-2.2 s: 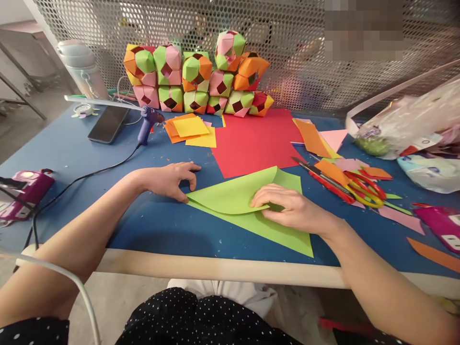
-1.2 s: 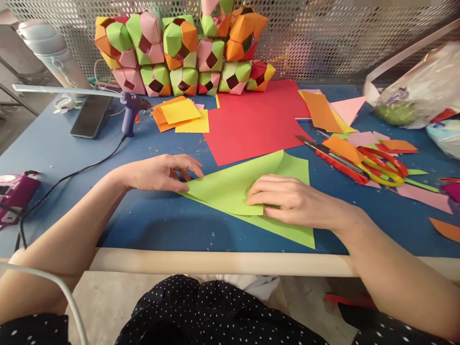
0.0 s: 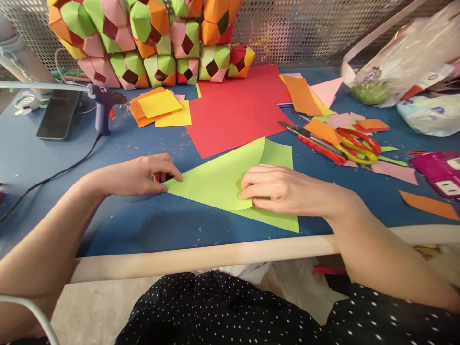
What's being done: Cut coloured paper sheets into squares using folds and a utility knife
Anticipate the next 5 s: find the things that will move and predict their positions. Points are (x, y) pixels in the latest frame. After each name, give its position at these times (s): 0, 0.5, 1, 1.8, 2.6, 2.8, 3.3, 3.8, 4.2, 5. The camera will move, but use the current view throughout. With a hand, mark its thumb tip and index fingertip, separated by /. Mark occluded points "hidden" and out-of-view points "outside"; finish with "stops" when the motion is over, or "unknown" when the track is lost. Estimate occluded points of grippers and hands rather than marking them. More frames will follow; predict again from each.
light green paper sheet: (236, 183) (230, 182) (232, 181) (234, 182) (233, 186) (231, 186) (229, 188) (226, 186) (225, 187) (232, 181)
left hand: (169, 188)/(181, 184) (162, 176)/(175, 171) (161, 178)/(174, 172) (162, 176)/(174, 171) (154, 177)/(166, 172) (153, 179)/(163, 175) (158, 178)/(159, 182) (156, 178)/(159, 182) (152, 179)/(159, 179) (159, 174)/(165, 172)
right hand: (249, 194)/(248, 206) (242, 192)/(238, 204) (247, 193)/(248, 204) (251, 197)/(248, 208) (247, 201)/(249, 212) (246, 202)/(245, 212) (240, 203)/(230, 203) (238, 203)/(225, 190) (242, 205)/(230, 197) (245, 191)/(223, 188)

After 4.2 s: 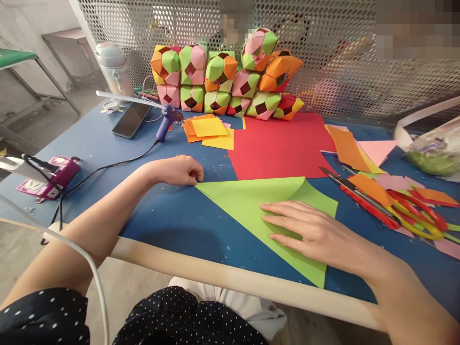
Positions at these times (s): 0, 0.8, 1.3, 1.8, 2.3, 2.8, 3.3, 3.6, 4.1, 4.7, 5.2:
left hand: (194, 184)/(198, 186) (202, 181)/(204, 181) (200, 180)/(204, 181) (200, 181)/(207, 181) (199, 183)/(209, 183) (199, 183)/(209, 183) (199, 183)/(207, 184) (200, 183)/(207, 184) (203, 183)/(207, 184) (202, 183)/(212, 182) (204, 182)/(211, 181)
right hand: (276, 234)/(262, 223) (285, 221)/(260, 211) (282, 196)/(274, 174) (274, 203)/(271, 190) (271, 262)/(254, 209) (284, 226)/(260, 224) (288, 216)/(261, 217) (286, 218)/(266, 222) (286, 210)/(269, 215) (286, 219)/(276, 226) (285, 222)/(283, 235)

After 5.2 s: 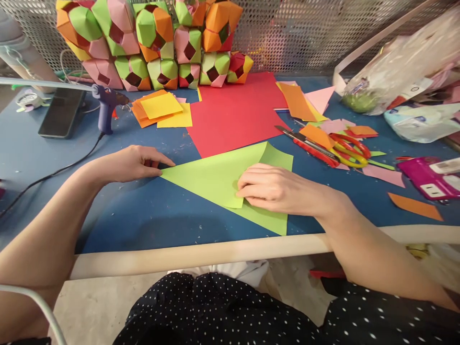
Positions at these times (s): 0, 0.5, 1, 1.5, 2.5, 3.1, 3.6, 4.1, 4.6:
left hand: (163, 172)/(173, 169) (163, 172)/(172, 168) (163, 173)/(172, 169) (162, 173)/(170, 167) (151, 156)/(156, 154) (222, 179)/(217, 158) (162, 185)/(154, 166) (157, 181)/(163, 182) (164, 175)/(159, 178)
right hand: (245, 191)/(246, 203) (249, 193)/(246, 203) (253, 195)/(246, 204) (246, 198)/(249, 207) (239, 196)/(233, 200) stops

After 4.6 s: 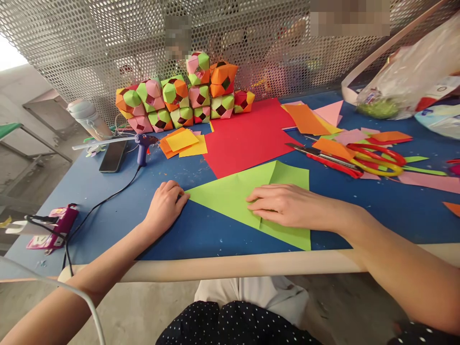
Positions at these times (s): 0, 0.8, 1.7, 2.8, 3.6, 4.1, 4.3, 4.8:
light green paper sheet: (251, 196) (249, 197) (247, 196) (253, 196) (268, 109) (236, 180) (232, 180) (223, 172)
left hand: (189, 194)/(185, 197) (234, 210)/(218, 196) (230, 205)/(217, 191) (201, 192)/(192, 188) (176, 164)/(175, 168) (213, 192)/(207, 171) (205, 195)/(203, 172) (195, 184)/(195, 169)
right hand: (255, 209)/(254, 216) (252, 205)/(247, 210) (257, 172)/(259, 153) (257, 172)/(255, 157) (350, 43)/(323, 58) (219, 212)/(215, 219) (193, 211)/(204, 207) (260, 170)/(246, 153)

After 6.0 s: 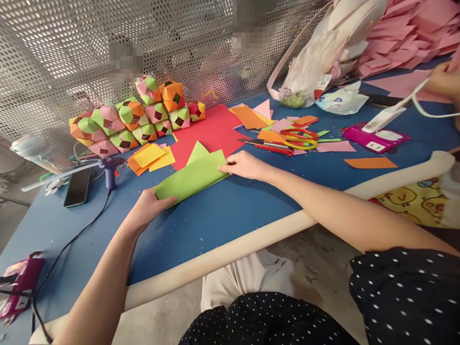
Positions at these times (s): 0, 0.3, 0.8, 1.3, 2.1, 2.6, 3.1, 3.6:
left hand: (179, 198)/(177, 190) (172, 191)/(170, 194) (169, 198)/(165, 200) (167, 198)/(160, 201) (168, 200)/(163, 202) (168, 201)/(161, 187) (165, 199)/(174, 184) (178, 202)/(200, 191)
right hand: (216, 169)/(232, 173) (219, 171)/(228, 175) (220, 173)/(228, 176) (221, 174)/(224, 172) (224, 174)/(223, 172) (225, 174)/(219, 168) (225, 174)/(215, 161) (224, 179)/(195, 190)

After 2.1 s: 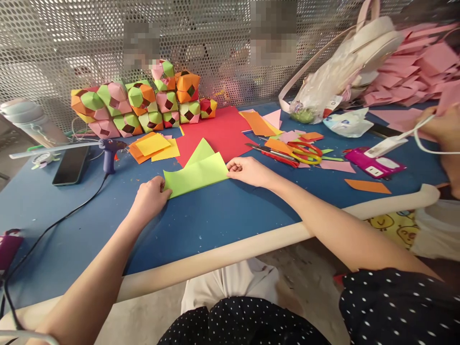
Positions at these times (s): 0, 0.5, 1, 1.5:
left hand: (167, 192)/(163, 193) (168, 193)/(162, 177) (165, 190)/(177, 177) (177, 196)/(202, 188)
right hand: (228, 175)/(227, 173) (229, 175)/(224, 168) (229, 175)/(221, 160) (228, 179)/(198, 186)

